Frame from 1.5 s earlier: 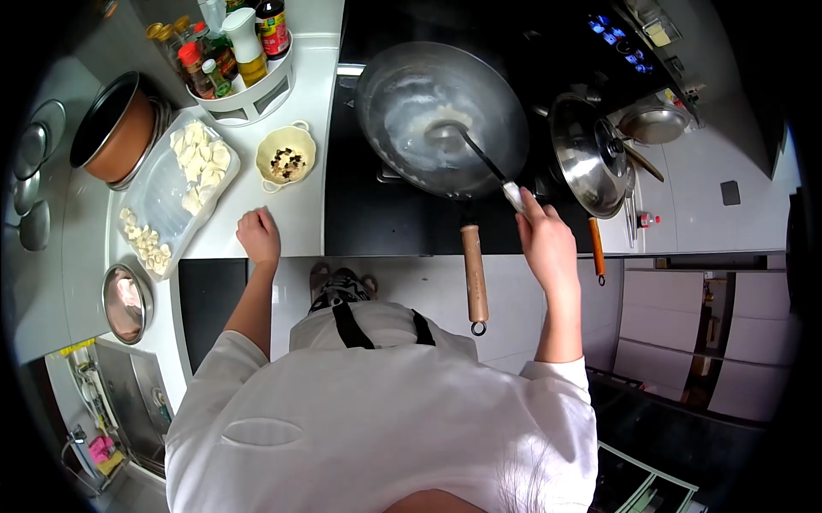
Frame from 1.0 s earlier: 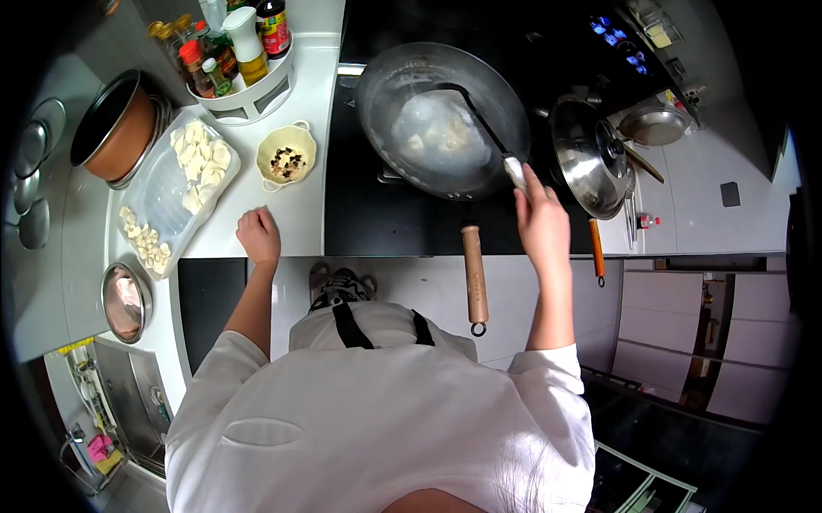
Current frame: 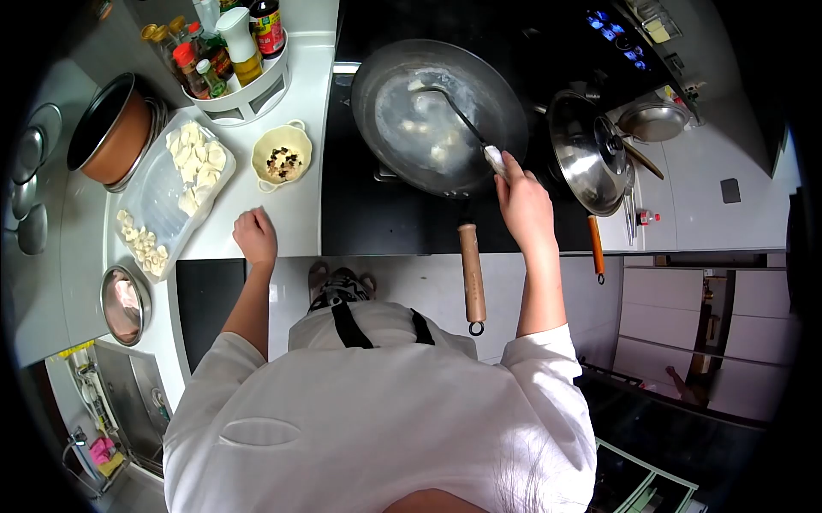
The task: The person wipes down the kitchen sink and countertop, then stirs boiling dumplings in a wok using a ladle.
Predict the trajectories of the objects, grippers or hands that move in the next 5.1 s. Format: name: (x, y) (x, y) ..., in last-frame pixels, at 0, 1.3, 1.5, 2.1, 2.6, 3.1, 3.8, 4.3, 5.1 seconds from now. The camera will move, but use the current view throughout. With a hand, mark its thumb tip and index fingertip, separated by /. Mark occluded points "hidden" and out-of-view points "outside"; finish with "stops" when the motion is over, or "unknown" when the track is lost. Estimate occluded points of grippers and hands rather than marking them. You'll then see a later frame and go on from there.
metal ladle with pale handle: (467, 124) (473, 136) (492, 144) (485, 162) (474, 133) (512, 203) (475, 150) (477, 131) (495, 165)
right hand: (503, 177)/(508, 155) (503, 193)/(510, 170) (527, 209)/(535, 184) (517, 218)/(521, 191) (497, 174)/(506, 162) (552, 257)/(555, 227) (506, 200)/(510, 171) (498, 148)/(503, 137) (551, 182)/(541, 175)

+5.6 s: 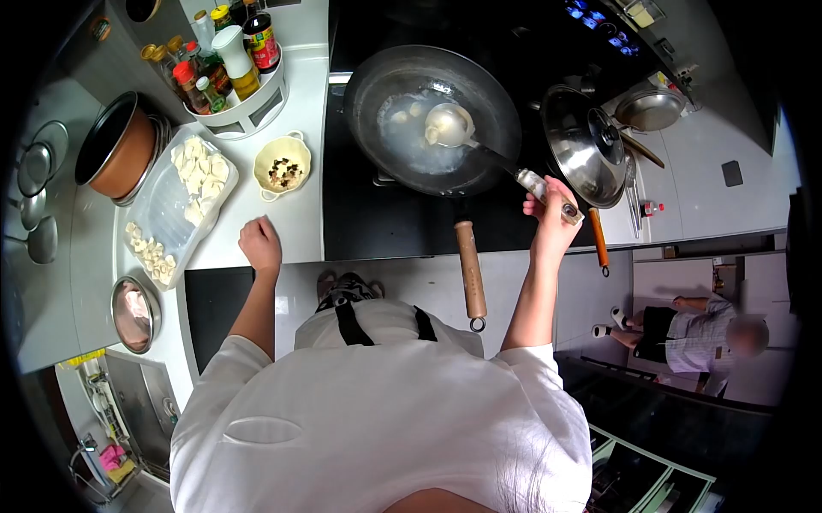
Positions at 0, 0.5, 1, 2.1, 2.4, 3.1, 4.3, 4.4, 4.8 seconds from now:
metal ladle with pale handle: (501, 162) (496, 150) (485, 148) (498, 150) (498, 141) (473, 177) (495, 152) (487, 161) (471, 198)
right hand: (554, 184)/(546, 177) (525, 192)/(528, 184) (505, 178)/(510, 170) (521, 203)/(526, 193) (503, 185)/(509, 174) (536, 188)/(529, 182) (511, 215)/(514, 203) (507, 234)/(507, 221) (502, 271)/(491, 255)

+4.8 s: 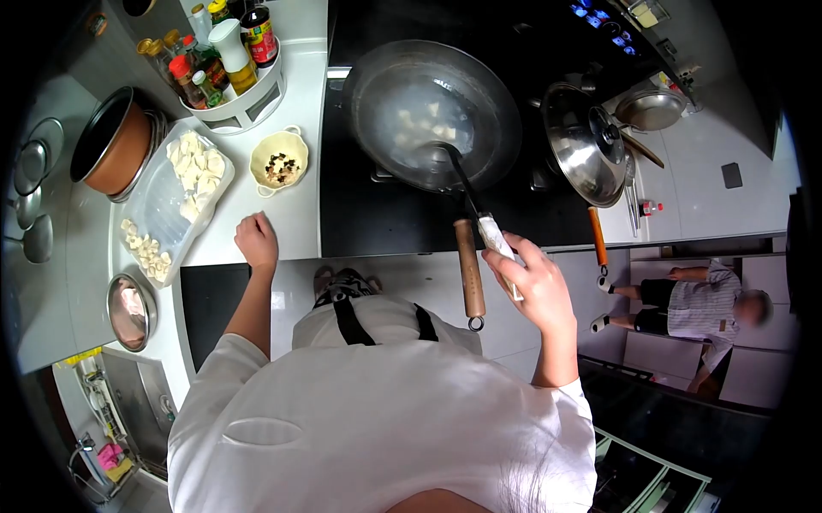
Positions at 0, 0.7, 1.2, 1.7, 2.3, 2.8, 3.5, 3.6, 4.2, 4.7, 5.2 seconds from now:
metal ladle with pale handle: (471, 196) (466, 123) (465, 196) (444, 128) (474, 149) (438, 169) (454, 127) (466, 141) (506, 206) (473, 185) (450, 116)
left hand: (261, 214)/(261, 219) (261, 214)/(260, 220) (262, 214)/(262, 219) (260, 214)/(260, 219) (262, 214)/(262, 219) (266, 216)/(264, 219) (266, 216)/(264, 220) (266, 216)/(264, 219) (309, 250)/(292, 232) (315, 261)/(297, 238) (316, 261)/(294, 228)
right hand: (502, 270)/(491, 254) (484, 183)/(477, 168) (502, 273)/(494, 254) (467, 189)/(456, 171) (494, 221)/(491, 205) (461, 243)/(444, 220) (463, 184)/(457, 165) (477, 201)/(473, 179) (527, 262)/(524, 249) (499, 254)/(493, 239) (467, 171)/(460, 152)

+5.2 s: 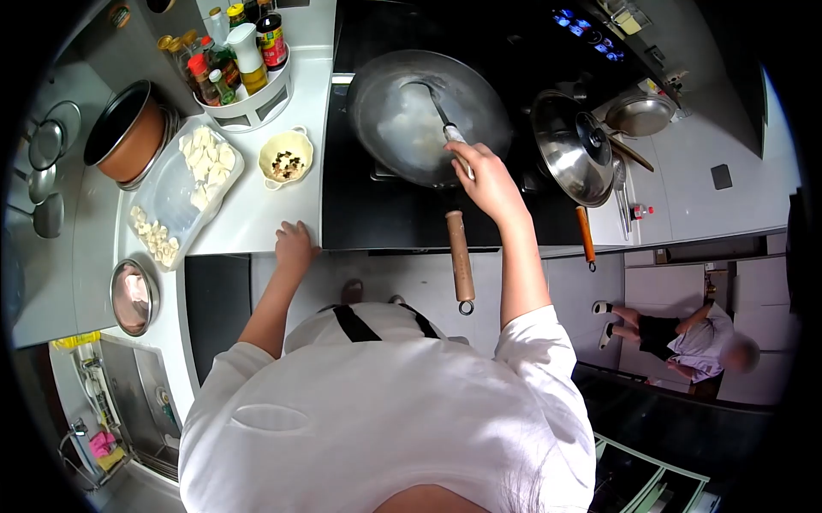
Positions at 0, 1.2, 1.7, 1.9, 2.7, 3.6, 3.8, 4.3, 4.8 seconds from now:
metal ladle with pale handle: (443, 117) (445, 165) (459, 171) (459, 174) (459, 174) (459, 174) (459, 174) (461, 172) (465, 165)
right hand: (457, 164)/(451, 148) (468, 230)/(457, 209) (497, 233)/(483, 193) (514, 191)/(503, 157) (511, 151)/(492, 123) (504, 153)/(489, 120) (502, 160)/(494, 134) (486, 213)/(498, 197) (518, 222)/(508, 193)

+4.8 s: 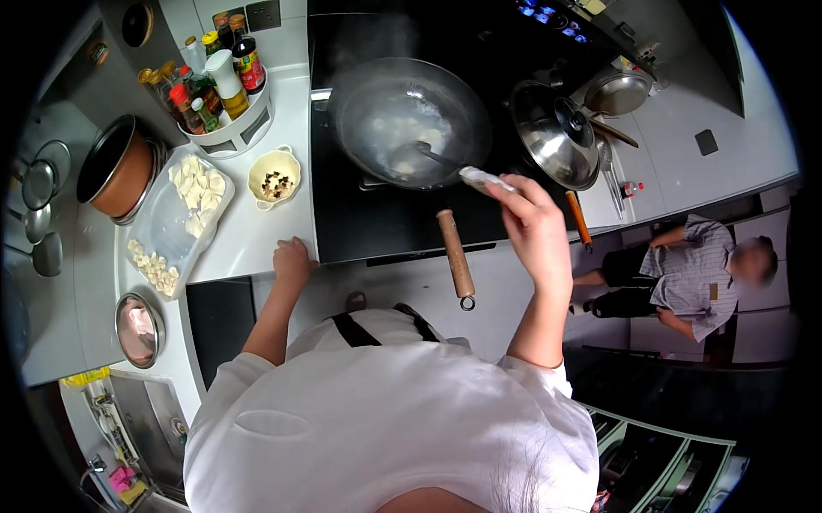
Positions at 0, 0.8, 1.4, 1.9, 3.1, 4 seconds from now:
metal ladle with pale handle: (448, 163) (430, 120) (456, 188) (432, 138) (436, 140) (494, 185)
left hand: (316, 267)/(292, 237) (316, 267)/(292, 237) (316, 268)/(292, 237) (315, 267)/(292, 237) (332, 249)/(322, 230) (323, 246)/(313, 228)
right hand: (506, 211)/(492, 184) (440, 154)/(438, 137) (480, 237)/(479, 225) (449, 180)/(447, 169) (460, 190)/(455, 183) (536, 244)/(532, 234)

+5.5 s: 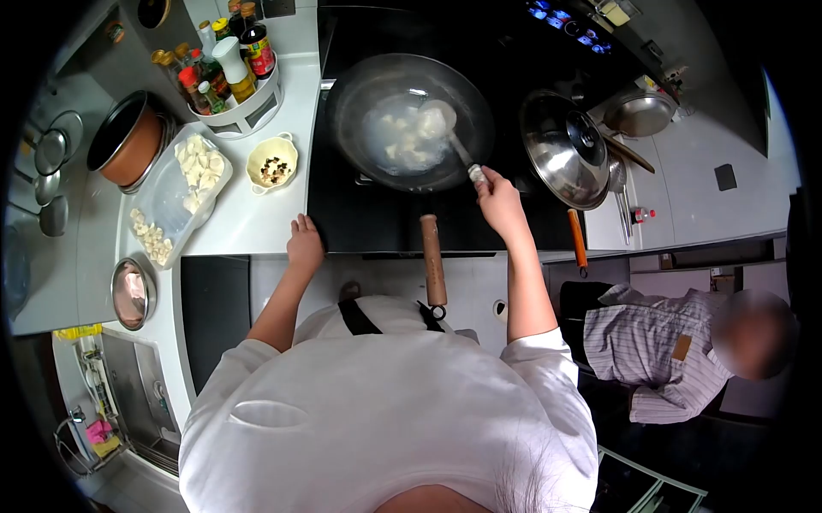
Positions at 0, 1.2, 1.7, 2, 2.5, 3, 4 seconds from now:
metal ladle with pale handle: (462, 153) (475, 143) (426, 165) (447, 133) (394, 122) (435, 148) (472, 151)
right hand: (480, 181)/(484, 166) (483, 181)/(489, 162) (450, 200)/(451, 182) (458, 180)/(460, 153) (425, 180)/(419, 147) (458, 199)/(451, 168) (484, 192)/(488, 170)

